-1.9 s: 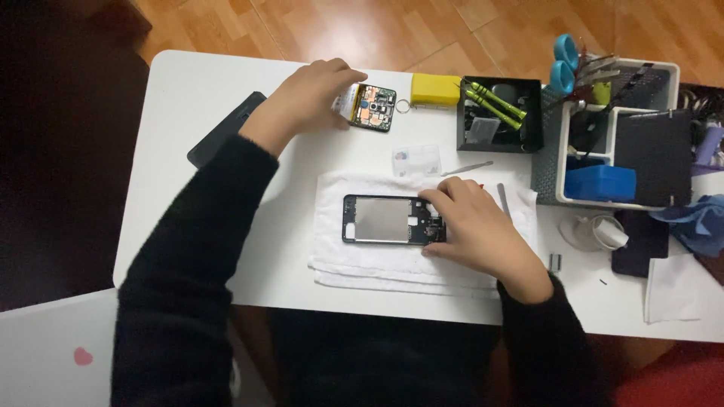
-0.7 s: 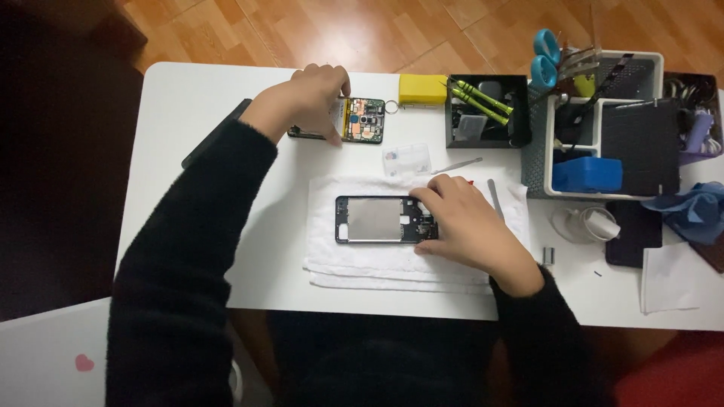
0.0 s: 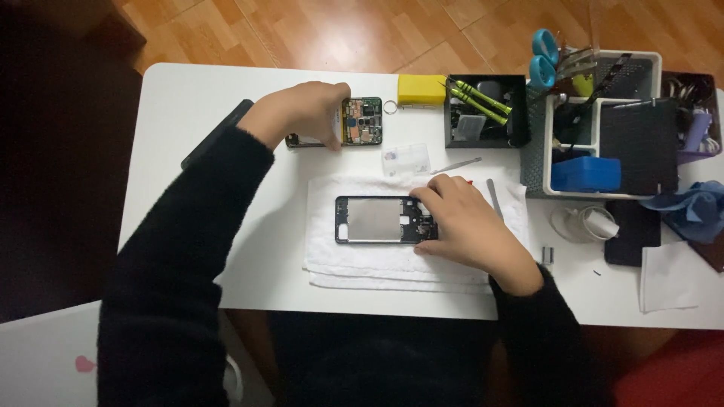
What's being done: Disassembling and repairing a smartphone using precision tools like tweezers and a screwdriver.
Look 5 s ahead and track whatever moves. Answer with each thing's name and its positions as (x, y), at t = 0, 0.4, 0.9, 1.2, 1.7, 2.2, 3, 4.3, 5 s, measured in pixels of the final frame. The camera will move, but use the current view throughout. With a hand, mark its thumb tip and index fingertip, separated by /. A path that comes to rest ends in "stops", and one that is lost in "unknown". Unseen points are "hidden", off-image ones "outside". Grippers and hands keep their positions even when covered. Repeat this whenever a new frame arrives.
phone body with exposed battery and circuit board: (337, 122) (340, 151) (349, 216) (369, 221) (401, 213) (392, 215) stops
black phone midframe with silver plate: (387, 220) (425, 230) (454, 199) (467, 183) (463, 173) (448, 174) (402, 172) (389, 212) (391, 212)
left hand: (329, 151)/(345, 101) (333, 178)/(353, 124) (337, 246)/(346, 205) (354, 251)/(364, 210) (387, 243)/(392, 208) (392, 246)/(396, 174) (357, 178)/(364, 172) (357, 244)/(367, 191) (363, 241)/(370, 191)
right hand: (421, 252)/(416, 195) (458, 260)/(455, 204) (479, 243)/(492, 183) (494, 230)/(508, 169) (487, 222)/(507, 162) (472, 222)/(491, 158) (431, 210)/(450, 148) (421, 239)/(414, 180) (425, 241)/(420, 186)

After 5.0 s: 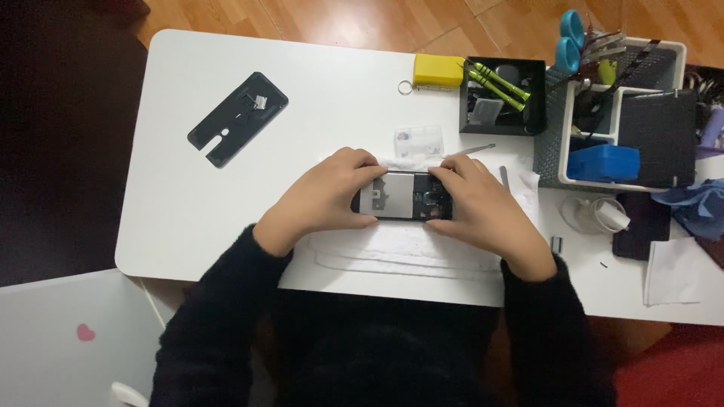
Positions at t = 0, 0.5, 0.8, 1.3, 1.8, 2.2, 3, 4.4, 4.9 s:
left hand: (373, 223)/(382, 172) (371, 226)/(383, 173) (367, 230)/(382, 176) (367, 227)/(378, 178) (368, 224)/(378, 178) (366, 224)/(378, 184) (368, 228)/(381, 186) (358, 206)/(376, 178) (359, 217)/(375, 183)
right hand: (435, 226)/(433, 170) (434, 228)/(433, 172) (436, 233)/(434, 175) (443, 239)/(442, 180) (444, 243)/(443, 182) (445, 242)/(443, 182) (446, 236)/(439, 199) (446, 223)/(442, 206) (440, 233)/(436, 220)

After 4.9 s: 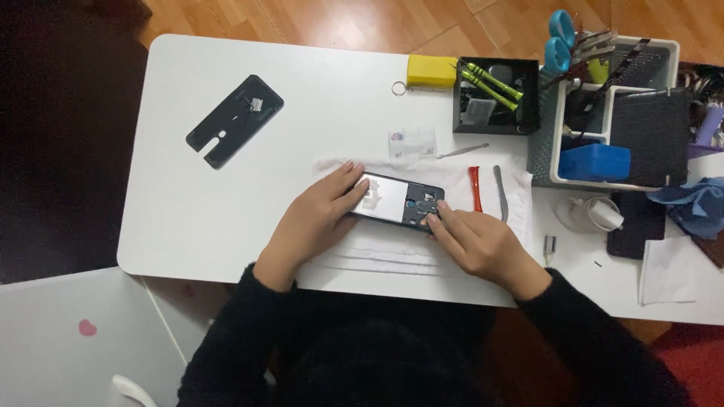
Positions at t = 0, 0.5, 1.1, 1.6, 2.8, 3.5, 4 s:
left hand: (354, 216)/(369, 182) (350, 204)/(367, 174) (364, 229)/(383, 179) (359, 228)/(382, 179) (355, 229)/(381, 184) (359, 232)/(376, 183) (358, 165)/(353, 169)
right hand: (434, 232)/(429, 219) (429, 231)/(432, 211) (416, 247)/(425, 225) (419, 249)/(422, 201) (411, 243)/(428, 201) stops

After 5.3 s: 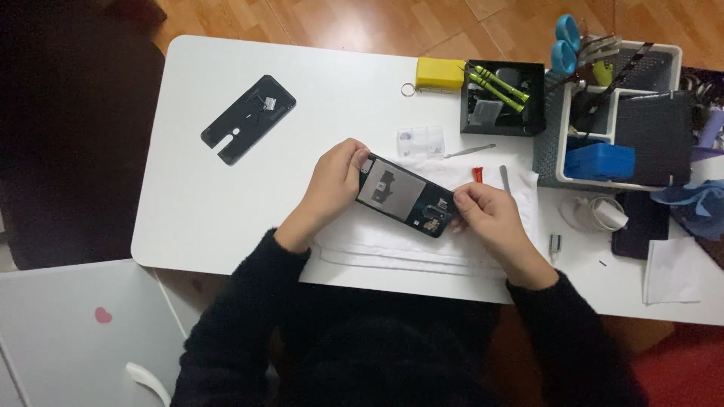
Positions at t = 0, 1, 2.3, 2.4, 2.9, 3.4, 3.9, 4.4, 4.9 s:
phone body with exposed battery and circuit board: (405, 197) (409, 175) (419, 170) (423, 181) (429, 229) (429, 226) (425, 220) (427, 227) (412, 182)
black phone midframe with silver plate: (405, 194) (409, 174) (419, 169) (423, 180) (429, 228) (429, 225) (425, 219) (427, 226) (412, 181)
left hand: (361, 144)/(366, 162) (346, 137)/(360, 152) (370, 164)/(363, 202) (375, 172)/(363, 208) (399, 206)/(374, 232) (401, 202)/(377, 227) (401, 184)/(387, 214) (402, 186)/(391, 215) (371, 158)/(374, 186)
right hand: (455, 193)/(446, 204) (448, 203)/(442, 227) (472, 196)/(452, 183) (486, 181)/(457, 168) (419, 171)/(405, 180) (419, 165)/(414, 186) (423, 161)/(410, 178) (421, 163)/(413, 189) (403, 209)/(420, 156)

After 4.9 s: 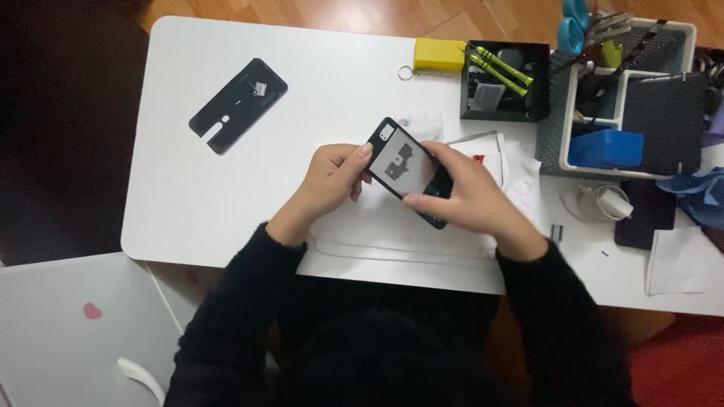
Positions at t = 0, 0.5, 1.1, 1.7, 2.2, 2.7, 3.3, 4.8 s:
phone body with exposed battery and circuit board: (409, 172) (396, 188) (396, 191) (403, 194) stops
black phone midframe with silver plate: (409, 171) (396, 187) (396, 189) (403, 193) stops
black phone back cover: (239, 105) (239, 105) (239, 105) (239, 105) (246, 102) (232, 101) (318, 113) (338, 113)
left hand: (367, 147)/(370, 177) (361, 168)/(357, 165) (366, 217)/(373, 164) (367, 225)/(374, 167) (274, 135)/(240, 80) (262, 120)/(225, 71) (329, 143)/(319, 83) (352, 111)/(350, 96)
right hand: (400, 201)/(418, 144) (401, 222)/(402, 159) (412, 220)/(407, 165) (445, 229)/(436, 170) (436, 228)/(439, 166) (430, 220)/(436, 163) (458, 180)/(459, 148) (422, 157)/(420, 129)

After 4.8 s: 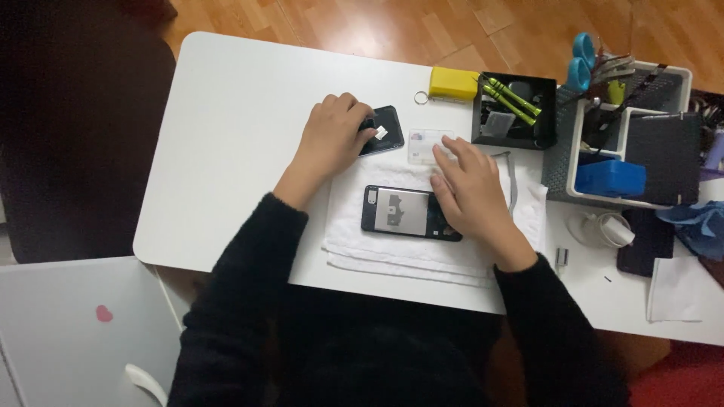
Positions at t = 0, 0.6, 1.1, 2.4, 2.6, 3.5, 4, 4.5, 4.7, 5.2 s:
phone body with exposed battery and circuit board: (412, 214) (412, 214) (412, 213) (429, 212) (429, 213) (442, 215) (412, 211) (408, 210) stops
black phone midframe with silver plate: (412, 213) (412, 213) (412, 213) (432, 215) (431, 215) (444, 215) (412, 211) (409, 209) stops
left hand: (369, 130)/(368, 115) (368, 131)/(367, 122) (367, 132)/(366, 119) (438, 208)/(440, 200) (434, 207)/(438, 201) (431, 220)/(434, 213) (410, 193)/(426, 193) (404, 190)/(411, 186) (369, 144)/(383, 144) (344, 135)/(346, 126)
right hand: (435, 176)/(434, 150) (481, 150)/(467, 147) (441, 243)/(448, 196) (433, 230)/(443, 214) (432, 229)/(445, 213) (437, 230)/(442, 215) (436, 226)/(434, 182) (436, 246)/(441, 179) (443, 223)/(452, 177) (435, 241)/(442, 184)

